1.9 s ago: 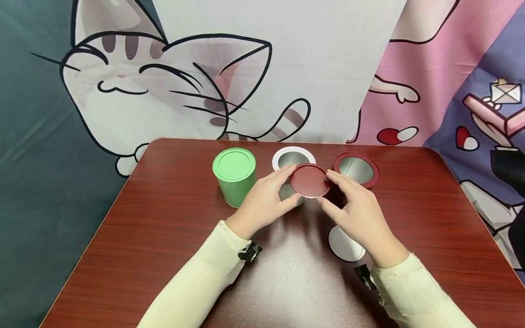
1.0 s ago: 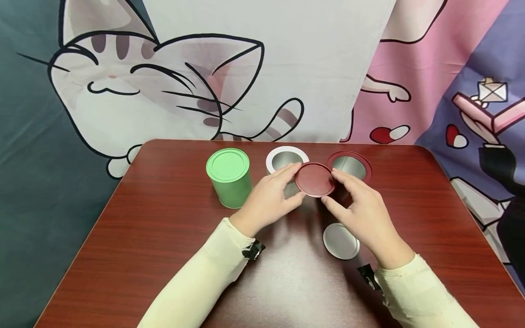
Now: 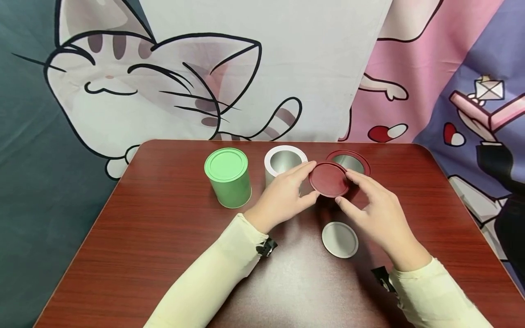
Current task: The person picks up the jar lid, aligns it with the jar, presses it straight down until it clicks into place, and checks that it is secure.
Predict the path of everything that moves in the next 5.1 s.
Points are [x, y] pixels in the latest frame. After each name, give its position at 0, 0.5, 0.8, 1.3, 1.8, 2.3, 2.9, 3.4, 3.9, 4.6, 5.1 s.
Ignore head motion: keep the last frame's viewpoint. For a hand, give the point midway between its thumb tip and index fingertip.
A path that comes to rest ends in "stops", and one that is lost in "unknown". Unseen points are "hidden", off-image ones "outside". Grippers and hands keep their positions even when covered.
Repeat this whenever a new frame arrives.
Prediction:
dark red round jar lid: [330, 179] [338, 179] [341, 178] [347, 178] [350, 176] [352, 173] [350, 169] stops
left hand: [317, 177] [324, 176] [328, 175] [333, 174] [337, 173] [340, 169] [340, 165] stops
right hand: [343, 186] [350, 185] [354, 185] [359, 185] [363, 182] [364, 179] [363, 175] [361, 171] [360, 170] stops

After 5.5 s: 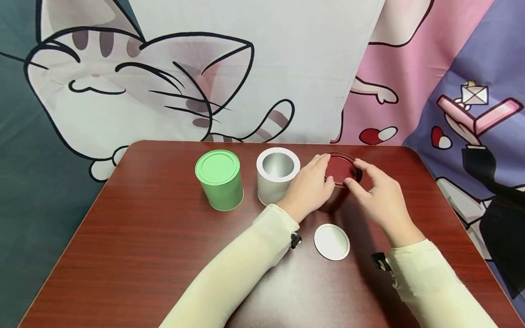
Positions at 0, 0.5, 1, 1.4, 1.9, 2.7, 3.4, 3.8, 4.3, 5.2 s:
left hand: [330, 165] [330, 170] [325, 181] [322, 187] [320, 204] [322, 219] [317, 229] [317, 235] stops
right hand: [351, 171] [354, 176] [357, 190] [356, 203] [351, 215] [353, 223] [349, 238] [346, 242] [343, 243] [342, 242]

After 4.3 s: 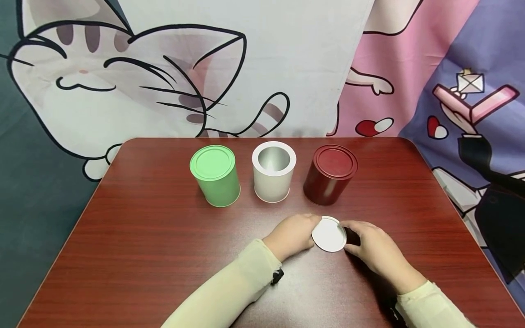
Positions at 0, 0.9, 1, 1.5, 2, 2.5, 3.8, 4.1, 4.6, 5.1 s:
white round jar lid: [329, 233] [326, 234] [326, 233] [320, 231] [314, 228] [305, 221] [289, 201] [284, 196] [281, 185] [278, 179]
left hand: [316, 233] [317, 232] [316, 232] [310, 228] [304, 226] [293, 219] [277, 203] [273, 198] [270, 186] [266, 178]
right hand: [341, 236] [339, 235] [339, 235] [335, 235] [329, 232] [320, 223] [303, 204] [299, 200] [295, 189] [292, 181]

